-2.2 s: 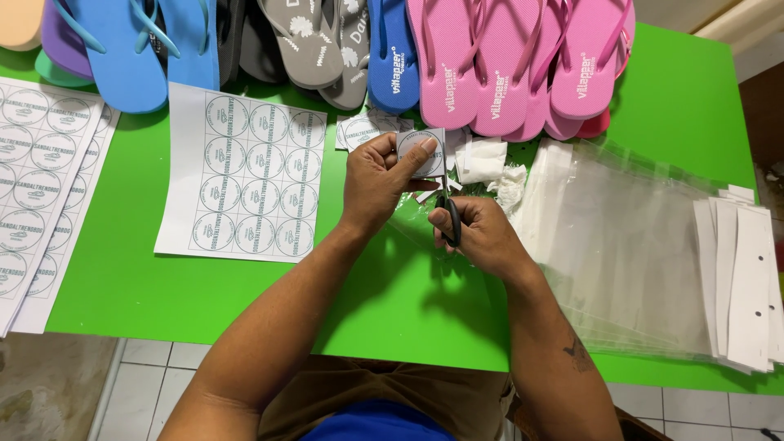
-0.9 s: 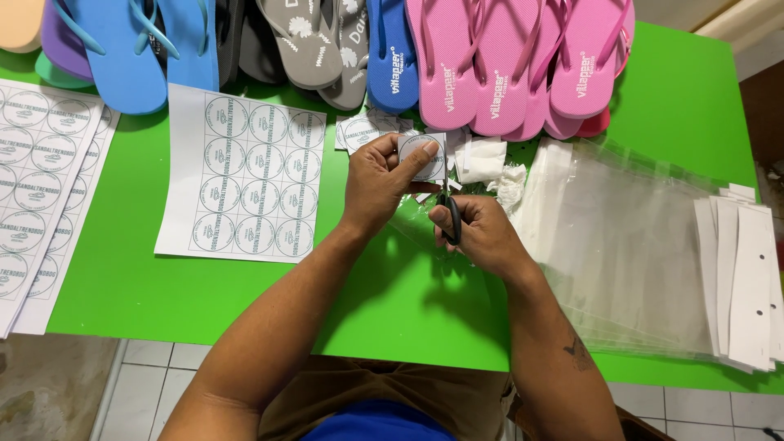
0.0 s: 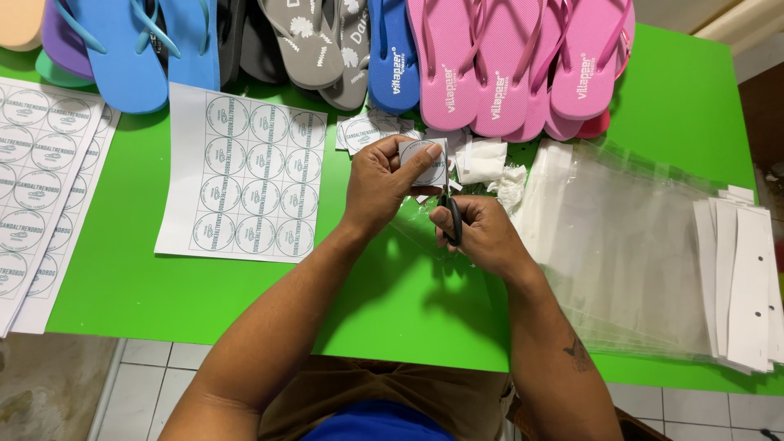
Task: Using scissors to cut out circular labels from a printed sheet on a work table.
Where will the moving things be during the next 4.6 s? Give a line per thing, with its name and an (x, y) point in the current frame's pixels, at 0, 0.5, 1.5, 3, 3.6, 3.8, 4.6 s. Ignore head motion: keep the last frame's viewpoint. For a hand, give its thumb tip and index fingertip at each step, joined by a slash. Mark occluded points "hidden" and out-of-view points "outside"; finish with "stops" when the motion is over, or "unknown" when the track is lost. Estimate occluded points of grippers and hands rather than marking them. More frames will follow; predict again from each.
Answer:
black-handled scissors: (450, 206) (450, 206) (461, 193) (480, 181) (468, 178) (469, 176) (489, 181)
small square printed label: (423, 163) (424, 165) (424, 160) (402, 150) hidden hidden hidden
left hand: (437, 147)/(431, 154) (436, 150)/(432, 154) (435, 144)/(431, 149) (408, 152)/(391, 142) (478, 210)/(475, 167) (477, 200)/(472, 163) (483, 185)/(490, 151)
right hand: (429, 206)/(439, 237) (430, 204)/(439, 235) (447, 184)/(443, 222) (469, 172)/(457, 210) (443, 190)/(458, 212) (448, 189)/(453, 209) (477, 183)/(472, 207)

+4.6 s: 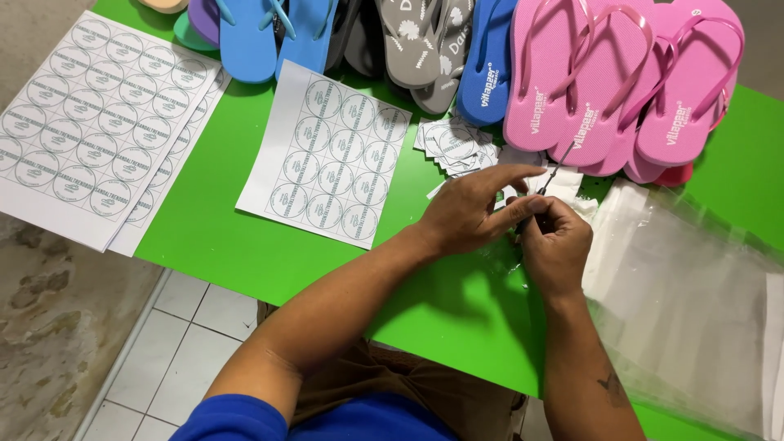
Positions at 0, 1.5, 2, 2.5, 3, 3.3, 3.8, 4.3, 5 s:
black-handled scissors: (538, 196) (559, 201) (586, 195) (586, 190) (577, 183) (574, 183) (498, 218) (488, 233) (489, 228)
printed sheet of twelve circular labels: (327, 157) (444, 154) (490, 157) (515, 136) (500, 121) (493, 92) (438, 71) (461, 86) (474, 95)
left hand: (537, 200)/(546, 166) (393, 107)/(384, 103) (442, 133)/(436, 126) (460, 142)/(452, 130) (464, 148)/(444, 139) (447, 111)/(440, 121) (398, 87)/(391, 111) (422, 91)/(411, 118) (430, 102)/(419, 127)
right hand: (525, 197)/(516, 220) (502, 215)/(535, 188) (556, 175)/(590, 179) (550, 174)/(593, 175) (536, 176)/(577, 173) (532, 180)/(570, 175) (489, 222)/(473, 246) (480, 234)/(473, 267) (482, 225)/(471, 262)

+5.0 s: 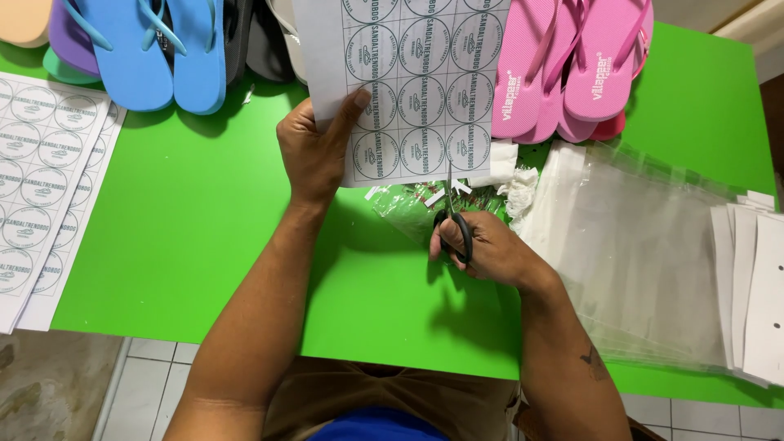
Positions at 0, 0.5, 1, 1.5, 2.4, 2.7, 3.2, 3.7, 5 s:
left hand: (372, 91)/(365, 118) (377, 89)/(367, 116) (373, 92)/(366, 122) (371, 89)/(364, 120) (370, 86)/(363, 107) (380, 93)/(365, 104) (385, 94)/(369, 103) (389, 98)/(373, 108) (392, 103)/(373, 106)

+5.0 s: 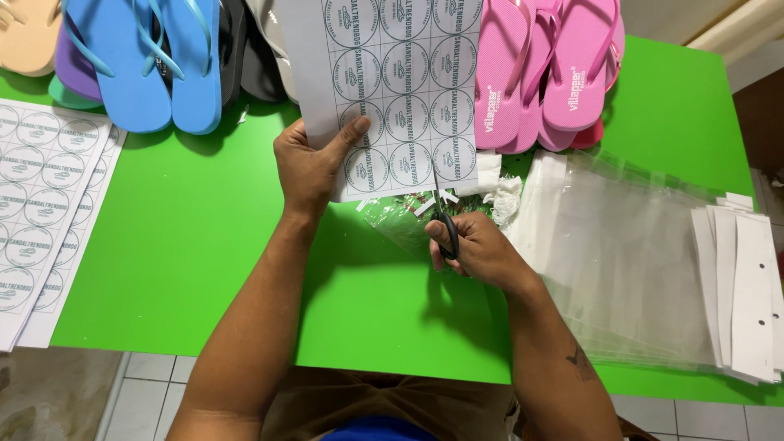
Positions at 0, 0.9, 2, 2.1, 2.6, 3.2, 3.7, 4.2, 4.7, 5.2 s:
printed sheet of twelve circular labels: (386, 93) (403, 100) (402, 97) (403, 97) (405, 100) (411, 103) (408, 103) (408, 104) (417, 109) (418, 109)
left hand: (377, 119)/(360, 122) (386, 126)/(370, 128) (384, 126)/(368, 128) (386, 126)/(368, 128) (391, 132)/(372, 131) (395, 136)/(378, 132) (393, 134)/(376, 131) (391, 134)/(376, 132) (397, 142)/(379, 139) (397, 141)/(382, 137)
right hand: (425, 219)/(434, 262) (430, 215)/(434, 260) (430, 215)/(435, 257) (429, 216)/(434, 257) (429, 216)/(431, 256) (434, 212)/(433, 256) (434, 212)/(432, 255) (433, 213)/(434, 255) (437, 211)/(435, 254) (439, 209)/(435, 252)

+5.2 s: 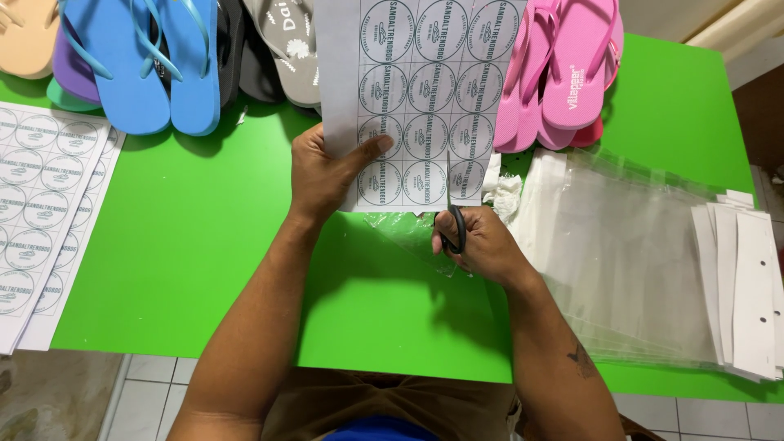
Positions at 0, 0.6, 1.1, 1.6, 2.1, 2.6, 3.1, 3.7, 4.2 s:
printed sheet of twelve circular labels: (416, 108) (415, 107) (413, 107) (422, 112) (422, 112) (422, 112) (409, 120) (415, 126) (415, 125)
left hand: (396, 141)/(381, 137) (396, 140)/(381, 137) (396, 140)/(379, 137) (404, 146)/(388, 143) (402, 146)/(386, 142) (401, 145)/(383, 142) (401, 156)/(381, 148) (402, 170)/(387, 155) (401, 169)/(385, 155)

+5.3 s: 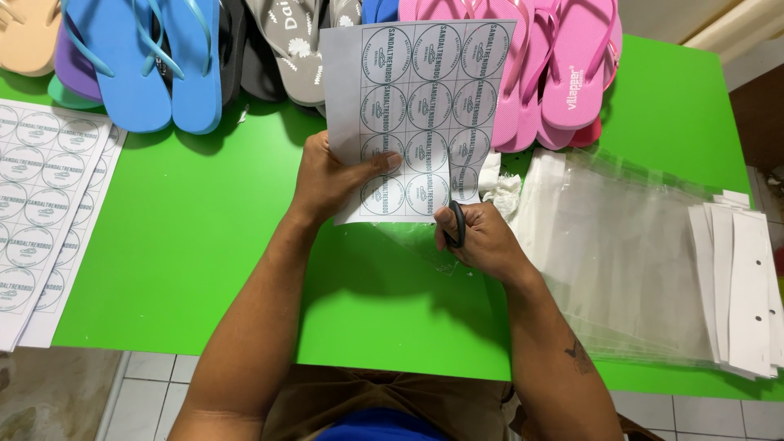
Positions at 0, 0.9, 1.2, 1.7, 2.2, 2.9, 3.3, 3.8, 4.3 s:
printed sheet of twelve circular labels: (414, 124) (420, 132) (420, 132) (419, 130) (407, 135) (414, 144) stops
right hand: (437, 205)/(439, 249) (441, 204)/(440, 246) (440, 203)/(441, 247) (440, 206)/(440, 247) (434, 212)/(437, 247) (445, 206)/(464, 248) (445, 206)/(461, 247) (444, 208)/(447, 249) (442, 206)/(448, 251)

